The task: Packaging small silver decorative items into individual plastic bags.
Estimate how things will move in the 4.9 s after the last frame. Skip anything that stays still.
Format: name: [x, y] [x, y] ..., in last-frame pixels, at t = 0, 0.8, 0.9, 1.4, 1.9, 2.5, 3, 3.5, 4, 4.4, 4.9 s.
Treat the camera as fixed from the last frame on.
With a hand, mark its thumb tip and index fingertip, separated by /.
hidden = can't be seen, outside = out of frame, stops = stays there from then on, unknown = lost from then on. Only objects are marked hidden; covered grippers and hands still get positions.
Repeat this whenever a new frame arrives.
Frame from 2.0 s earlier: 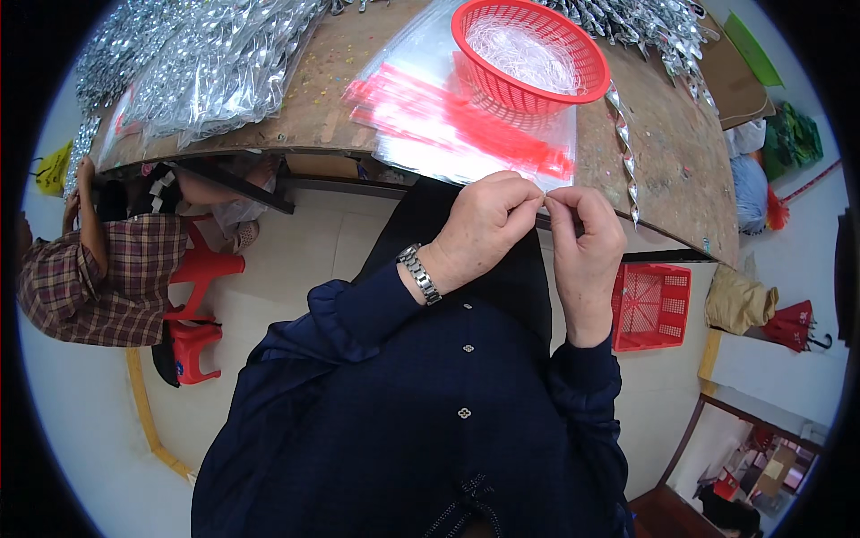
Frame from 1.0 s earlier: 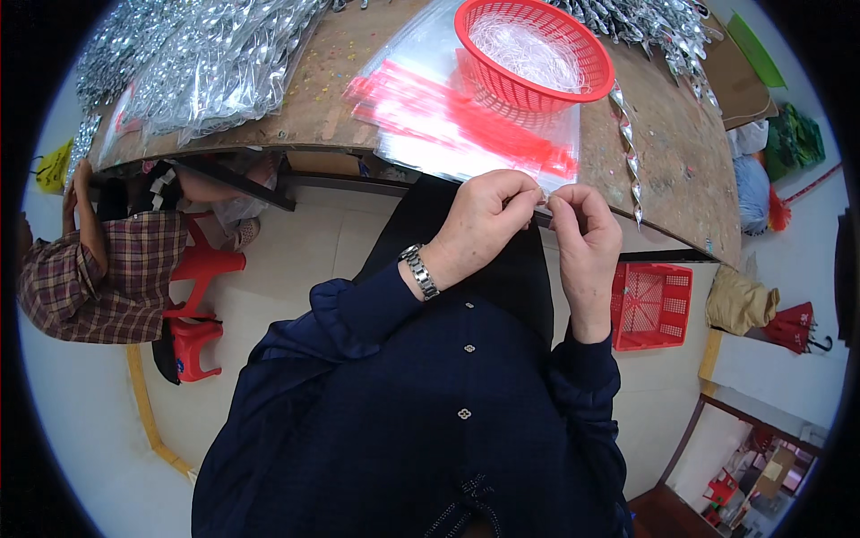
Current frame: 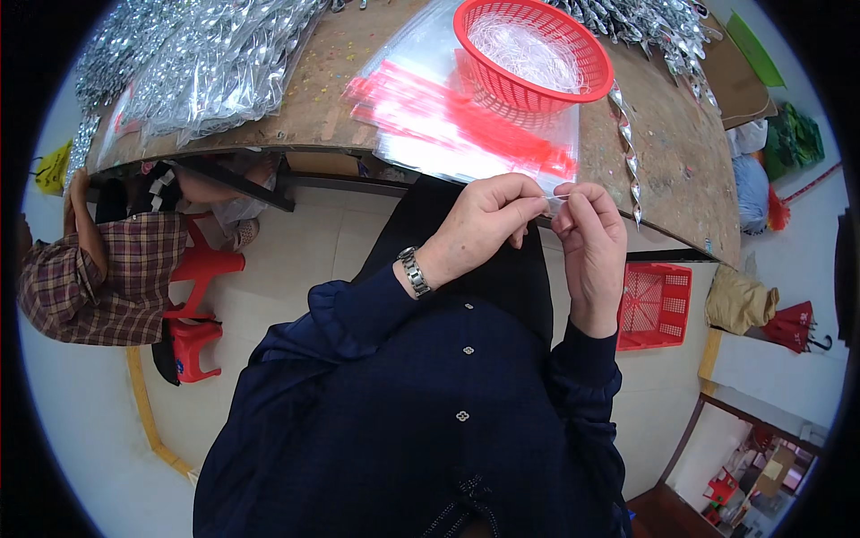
silver spiral ornament: hidden hidden hidden hidden hidden hidden hidden [589, 223] [674, 197] [631, 147] [618, 141]
silver spiral ornament: [630, 152] [630, 152] [630, 152] [630, 152] [630, 152] [630, 152] [630, 152] [630, 152] [630, 152] [630, 152] [620, 135]
thin white string: [555, 199] [553, 200] [560, 213] [599, 214] [580, 215] [583, 228] [582, 217] [633, 116] [682, 102] hidden hidden
left hand: [541, 204]/[546, 213] [547, 213]/[548, 221] [546, 218]/[547, 225] [536, 230]/[538, 241] [539, 232]/[540, 243] [530, 249]/[531, 260] [566, 196]/[571, 211] [619, 101]/[637, 109] [571, 212]/[581, 212] [548, 228]/[558, 228] [541, 229]/[552, 227]
right hand: [577, 195]/[568, 189] [564, 198]/[555, 193] [584, 194]/[576, 194] [679, 195]/[674, 198] [653, 186]/[648, 193] [660, 189]/[655, 197] [616, 207]/[612, 204] [570, 256]/[569, 250] [678, 174]/[676, 182] [630, 118]/[636, 125] [606, 122]/[624, 122]

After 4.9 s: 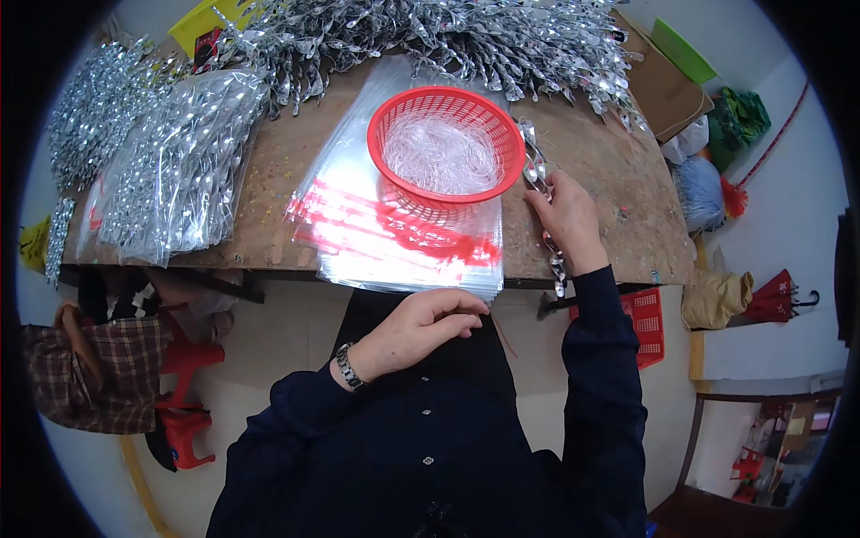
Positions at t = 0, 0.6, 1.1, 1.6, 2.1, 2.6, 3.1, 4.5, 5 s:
red plastic basket of strings: [445, 147] [445, 147] [445, 147] [447, 148] [458, 165] [459, 173] [458, 170] [447, 170] [447, 170]
silver spiral ornament: [546, 206] [586, 226] [574, 222] [565, 155] stops
silver spiral ornament: [542, 206] [583, 225] [571, 221] [559, 155] stops
silver spiral ornament: hidden hidden hidden hidden hidden [442, 63] [335, 75] [375, 274] [391, 273]
left hand: [472, 319]/[484, 312] [458, 307]/[471, 298] [382, 229]/[398, 214] [373, 103]/[373, 92] [431, 87]/[439, 67] [429, 87]/[435, 82] [299, 101]/[307, 92] [373, 222]/[393, 213] [410, 240]/[426, 238]
right hand: [531, 191]/[549, 184] [581, 208]/[595, 208] [575, 198]/[588, 194] [515, 150]/[524, 134] [530, 172]/[534, 146] [528, 180]/[538, 150] [539, 177]/[550, 153] [508, 213]/[509, 203] [495, 168]/[496, 162]

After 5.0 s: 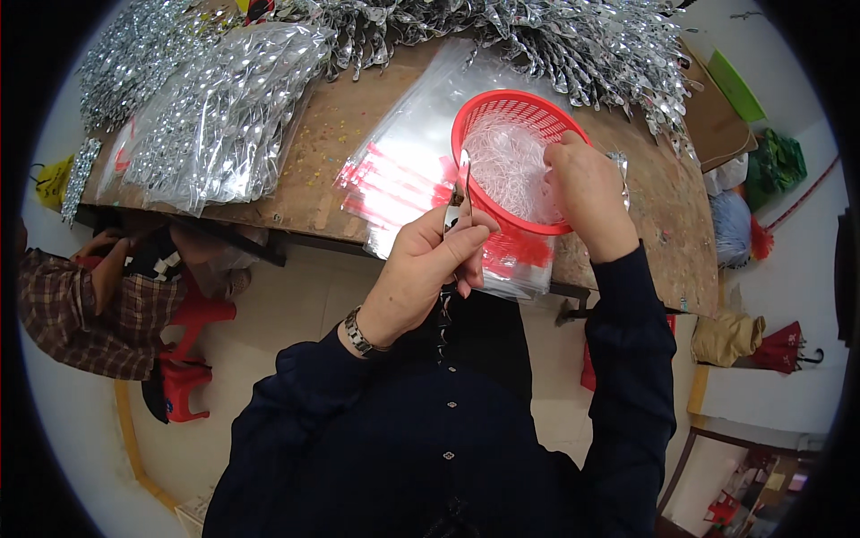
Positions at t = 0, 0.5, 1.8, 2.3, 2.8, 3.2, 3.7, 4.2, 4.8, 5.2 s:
silver spiral ornament: [449, 258] [454, 245] [471, 257] [488, 240] [470, 257] [488, 262] [497, 261] [502, 260] [513, 257] [524, 265]
thin white string: [547, 167] [559, 165] [557, 221] [513, 276] [552, 241] [569, 244] [556, 236] [558, 236] [554, 237] [548, 249]
left hand: [476, 227]/[490, 228] [483, 209]/[503, 206] [513, 233]/[519, 245] [521, 252]/[520, 260] [483, 221]/[515, 247] [495, 232]/[524, 254] [503, 247]/[525, 257] [506, 250]/[525, 252] [515, 264]/[530, 260] [518, 285]/[532, 273]
right hand: [557, 169]/[559, 163] [572, 160]/[572, 162] [594, 208]/[584, 206] [532, 271]/[529, 232] [566, 253]/[566, 252] [584, 262]/[591, 261] [574, 261]/[580, 255] [574, 259]/[579, 253] [566, 257]/[575, 253] [562, 253]/[563, 246]

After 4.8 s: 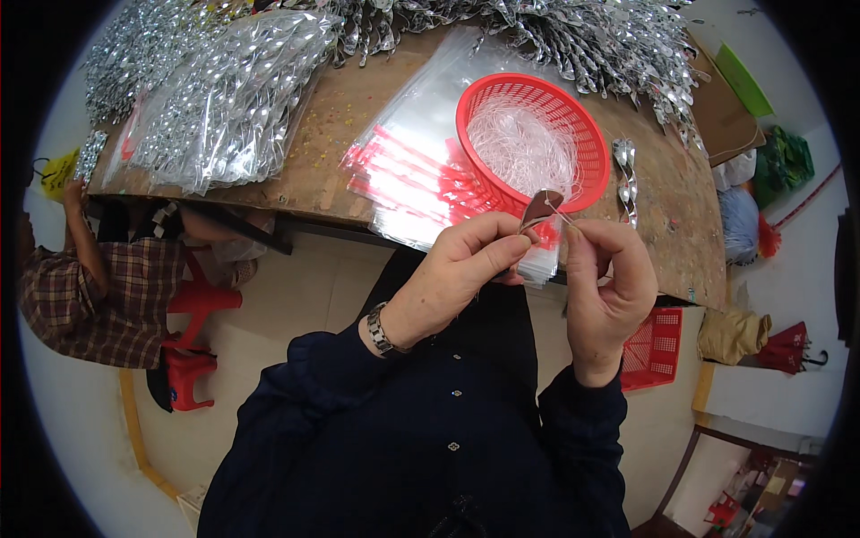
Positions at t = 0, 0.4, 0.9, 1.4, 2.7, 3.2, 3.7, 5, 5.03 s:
silver spiral ornament: [519, 235] [530, 244] [513, 275] [510, 282] [479, 274] [469, 285] hidden [496, 276] [496, 276]
thin white string: [560, 215] [554, 227] [540, 256] [515, 278] [521, 248] stops
left hand: [520, 241]/[536, 239] [523, 264]/[538, 253] [506, 259]/[528, 255] [501, 270]/[505, 275] [488, 218]/[498, 222] [500, 228]/[515, 203] [506, 247]/[518, 212] [504, 247]/[513, 242] [504, 247]/[513, 243]
right hand: [572, 235]/[581, 231] [568, 232]/[569, 225] [551, 268]/[552, 267] [525, 287]/[527, 282] [549, 272]/[546, 267] [528, 252]/[524, 237] [526, 255]/[519, 244] [506, 266]/[508, 223] [505, 267]/[507, 222]

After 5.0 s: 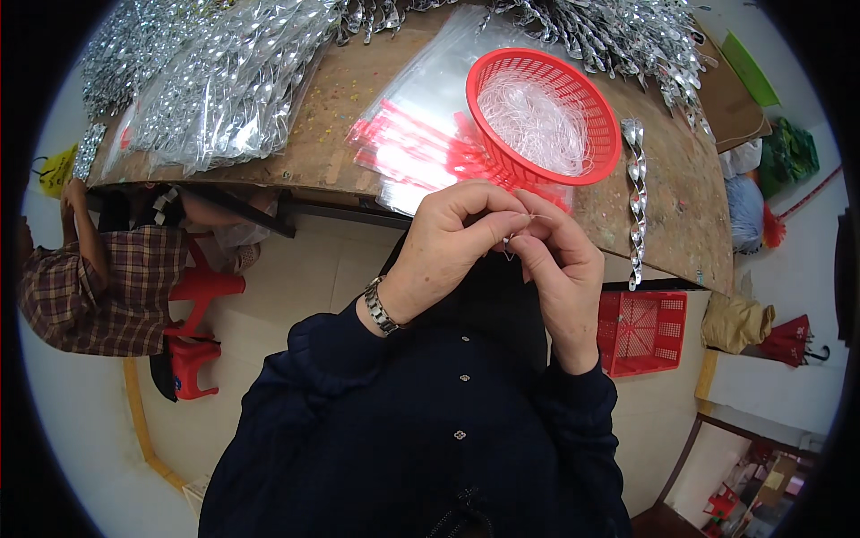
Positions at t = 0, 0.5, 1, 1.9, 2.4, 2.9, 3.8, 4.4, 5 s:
silver spiral ornament: [509, 247] [506, 247] [505, 242] [525, 239] [527, 246] [528, 247] [530, 246] [533, 238] [541, 245]
thin white string: [533, 219] [524, 219] [522, 220] [542, 227] [536, 233] [534, 231] [534, 238] [556, 231] [552, 216]
left hand: [518, 217]/[527, 213] [514, 215]/[524, 213] [512, 211]/[521, 211] [519, 228]/[523, 231] [523, 235]/[528, 241] [522, 237]/[528, 245] [524, 238]/[530, 244] [528, 234]/[537, 234] [531, 225]/[539, 224]
right hand: [518, 238]/[520, 193] [512, 242]/[517, 192] [511, 244]/[519, 192] [552, 228]/[552, 193] [545, 235]/[539, 210] [546, 231]/[543, 230] [551, 237]/[553, 226] [581, 229]/[575, 232] [560, 240]/[559, 241]

